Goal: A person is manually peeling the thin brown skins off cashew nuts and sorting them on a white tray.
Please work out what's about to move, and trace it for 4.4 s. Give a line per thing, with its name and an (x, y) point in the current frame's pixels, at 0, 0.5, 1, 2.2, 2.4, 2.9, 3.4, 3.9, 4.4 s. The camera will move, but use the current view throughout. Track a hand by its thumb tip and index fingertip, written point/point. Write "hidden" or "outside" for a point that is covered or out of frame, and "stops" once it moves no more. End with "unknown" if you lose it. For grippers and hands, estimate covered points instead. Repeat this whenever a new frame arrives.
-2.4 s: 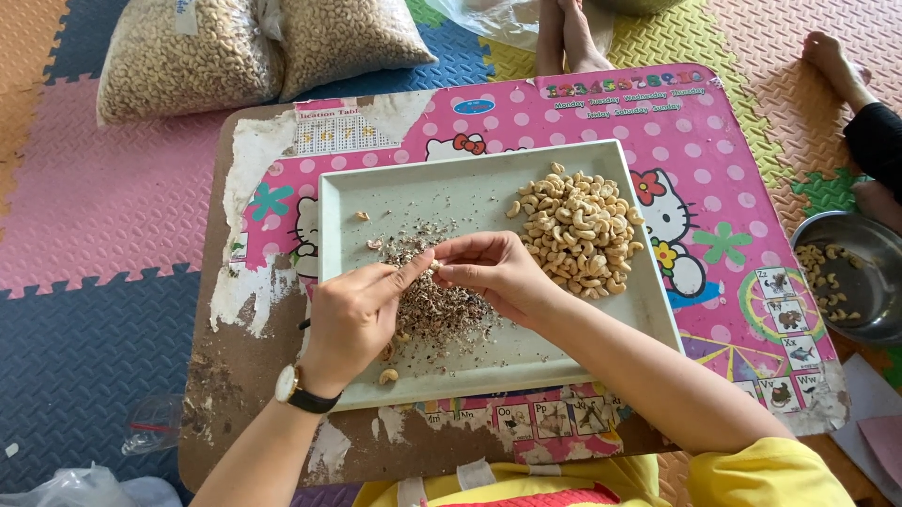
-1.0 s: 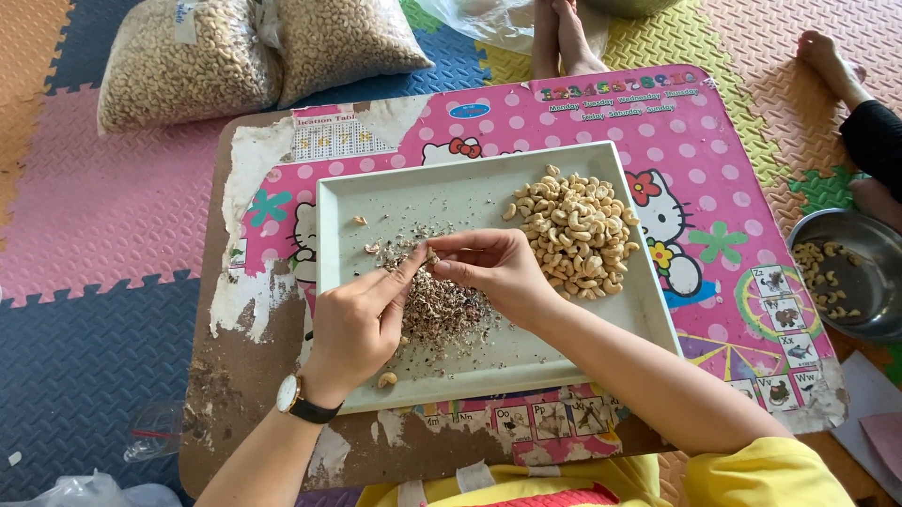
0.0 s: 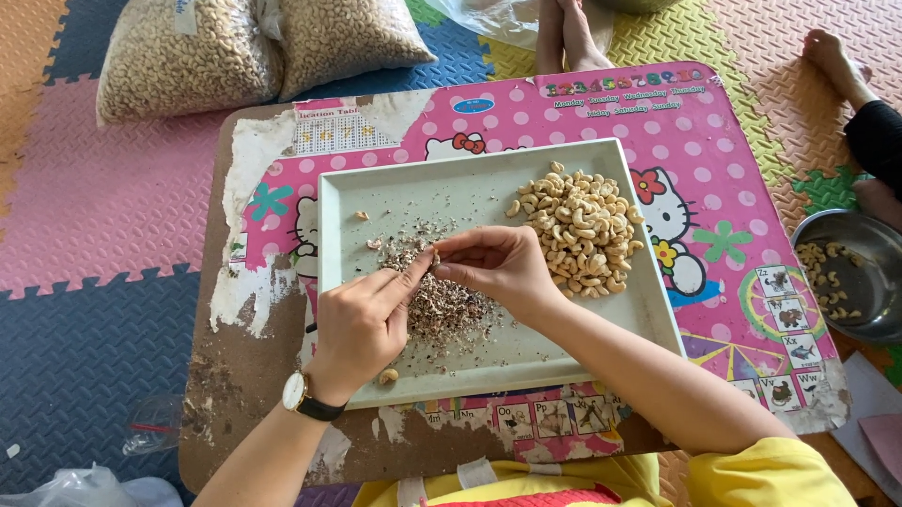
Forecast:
small dark peeling knife: (311, 328) (310, 330) (303, 326) (298, 325) (299, 324) (300, 324) (412, 275) (394, 264) (319, 253)
cashew nut: (435, 258) (436, 257) (433, 266) (431, 267) (432, 266) (432, 265) (431, 266) (434, 260) (467, 252)
left hand: (409, 282)/(436, 253) (405, 280)/(434, 250) (409, 285)/(432, 260) (408, 288)/(429, 259) (408, 287)/(430, 257) (399, 280)/(426, 255) (407, 278)/(430, 246) (392, 268)/(408, 225) (353, 254)/(348, 236)
right hand: (437, 276)/(440, 250) (437, 277)/(440, 250) (438, 282)/(436, 254) (439, 282)/(434, 256) (439, 281)/(434, 255) (439, 278)/(436, 255) (441, 279)/(437, 257) (438, 272)/(428, 252) (471, 252)/(466, 245)

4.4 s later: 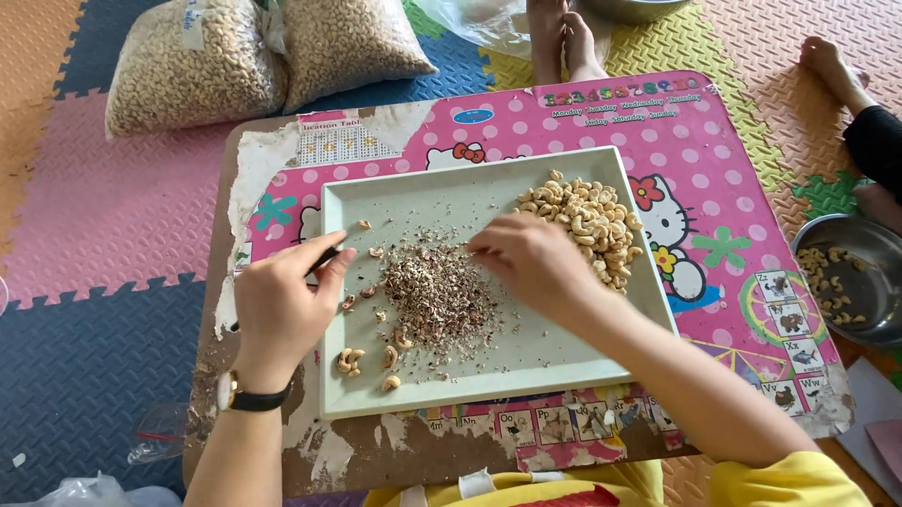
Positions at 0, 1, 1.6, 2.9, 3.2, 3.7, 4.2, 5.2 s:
small dark peeling knife: (327, 255) (323, 258) (326, 247) (423, 283) (309, 323) (312, 326) (308, 327) (327, 274)
cashew nut: (365, 223) (365, 223) (369, 224) (444, 272) (445, 276) (444, 274) (444, 276) (590, 203)
left hand: (360, 256)/(355, 238) (357, 243)/(367, 229) (346, 226)/(365, 228) (416, 289)/(441, 261) (412, 286)/(439, 263) (410, 282)/(440, 261) (412, 282)/(441, 263) (362, 267)/(365, 255)
right hand: (476, 254)/(472, 247) (394, 225)/(384, 211) (374, 235)/(371, 227) (455, 270)/(447, 264) (456, 268)/(449, 266) (455, 266)/(448, 264) (455, 268)/(449, 265) (599, 212)/(588, 201)

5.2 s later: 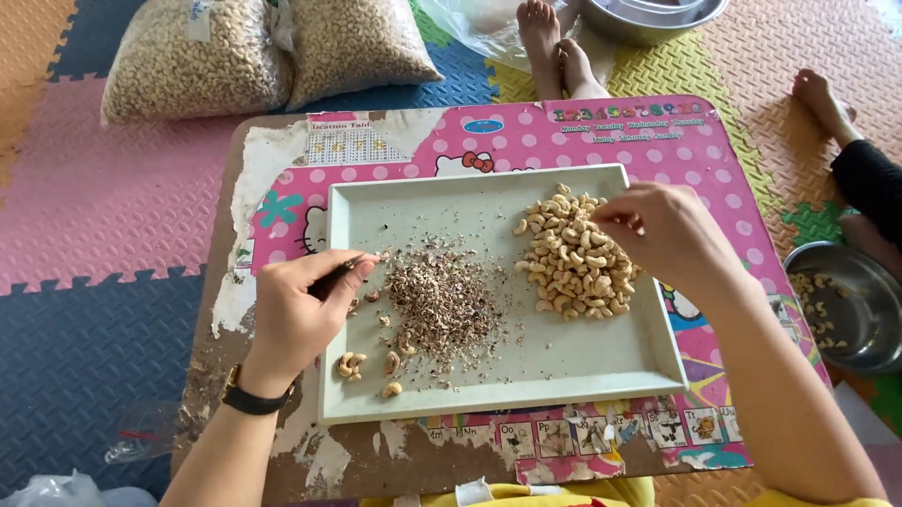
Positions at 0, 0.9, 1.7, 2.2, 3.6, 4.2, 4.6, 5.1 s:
small dark peeling knife: (335, 275) (347, 242) (374, 317) (373, 316) hidden (374, 310) (413, 290) (303, 346)
cashew nut: hidden (378, 307) (440, 278) (438, 273) stops
left hand: (371, 269)/(374, 258) (341, 246)/(345, 228) (411, 295)/(440, 266) stops
right hand: (601, 229)/(590, 218) (387, 314)/(378, 306) (450, 275)/(440, 265) (449, 274)/(439, 257) (445, 278)/(445, 265) (444, 278)/(444, 265) (441, 282)/(444, 267) (438, 283)/(445, 268)

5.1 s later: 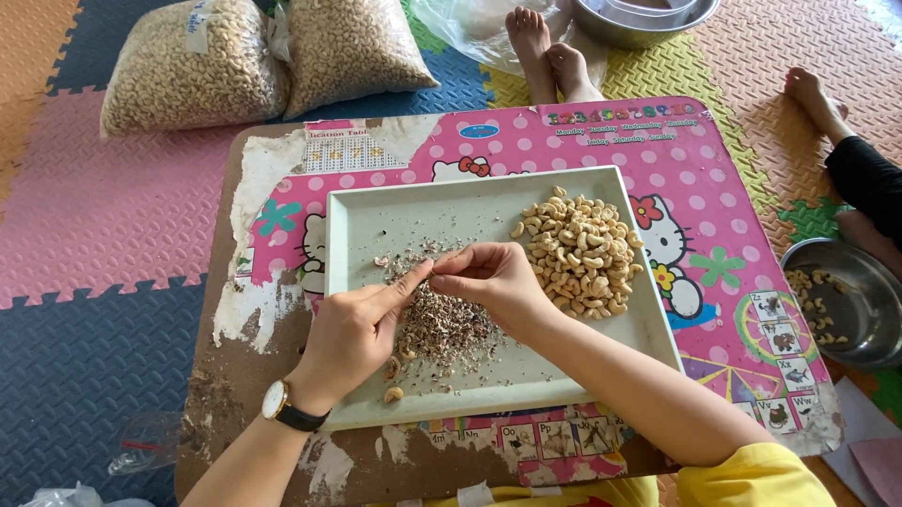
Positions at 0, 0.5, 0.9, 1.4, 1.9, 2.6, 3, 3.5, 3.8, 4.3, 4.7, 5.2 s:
small dark peeling knife: (303, 353) (302, 356) (373, 320) (371, 318) (382, 298) (374, 318) (409, 296) (386, 298) (368, 315) (378, 292) (347, 268) (343, 258)
cashew nut with brown skin: (393, 366) (393, 366) (393, 366) (393, 366) (393, 366) (393, 366) (393, 366) (393, 366) (393, 366) (393, 366) (393, 366) (382, 351)
left hand: (405, 294)/(435, 264) (405, 294)/(432, 265) (407, 298)/(433, 266) (406, 294)/(433, 265) (400, 293)/(430, 267) (408, 300)/(430, 264) (404, 297)/(430, 262) (400, 293)/(431, 264) (399, 288)/(419, 256) (414, 283)/(387, 303) (376, 258)/(376, 273) (342, 259)/(373, 260)
right hand: (435, 286)/(443, 270) (444, 285)/(445, 274) (445, 285)/(446, 274) (442, 285)/(444, 275) (445, 284)/(446, 275) (434, 284)/(439, 268) (432, 288)/(437, 272) (440, 286)/(444, 275) (439, 283)/(442, 279) (507, 263)/(492, 245) (487, 317)/(465, 308) (386, 348)/(370, 341)

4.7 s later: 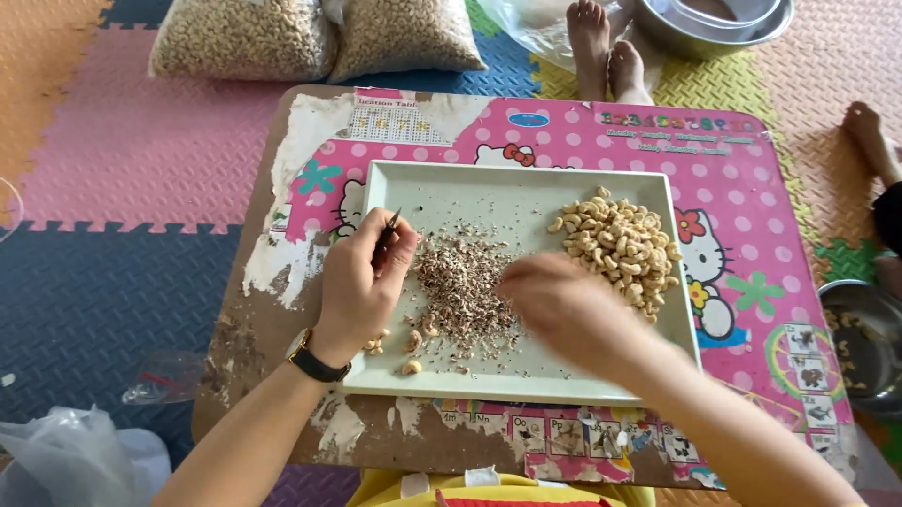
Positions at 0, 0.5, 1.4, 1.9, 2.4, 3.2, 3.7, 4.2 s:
small dark peeling knife: (385, 239) (383, 229) (337, 310) stops
cashew nut with brown skin: (414, 341) (409, 328) (463, 254) (465, 254) (466, 255) (462, 266) (461, 267) (459, 258)
left hand: (416, 233)/(412, 248) (384, 229)/(413, 235) (449, 272)/(475, 235) (454, 276)/(475, 241) (450, 272)/(472, 244) (448, 268)/(469, 250) (446, 267)/(472, 248) (448, 271)/(471, 236)
right hand: (518, 307)/(496, 295) (412, 325)/(396, 316) (480, 253)/(463, 240) (478, 256)/(462, 250) (477, 257)/(461, 251) (475, 258)/(459, 252) (474, 258)/(462, 249) (476, 258)/(465, 246)

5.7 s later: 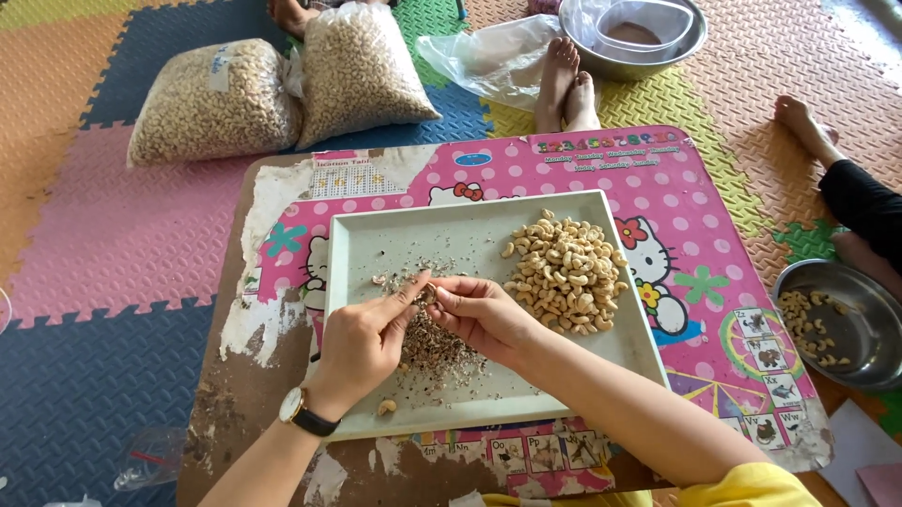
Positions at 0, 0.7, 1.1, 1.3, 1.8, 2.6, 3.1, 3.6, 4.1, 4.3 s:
small dark peeling knife: (314, 358) (334, 370) (336, 368) (338, 369) (337, 370) (337, 372) (337, 369) (334, 359) stops
cashew nut with brown skin: (430, 293) (454, 306) stops
left hand: (417, 302)/(437, 271) (423, 318)/(453, 282) (430, 321)/(446, 275) (436, 317)/(450, 277) (434, 313)/(452, 279) (432, 312)/(450, 278) (429, 309)/(449, 279) (438, 316)/(452, 287) (432, 310)/(452, 290) (433, 310)/(454, 290)
right hand: (446, 293)/(436, 282) (470, 312)/(457, 298) stops

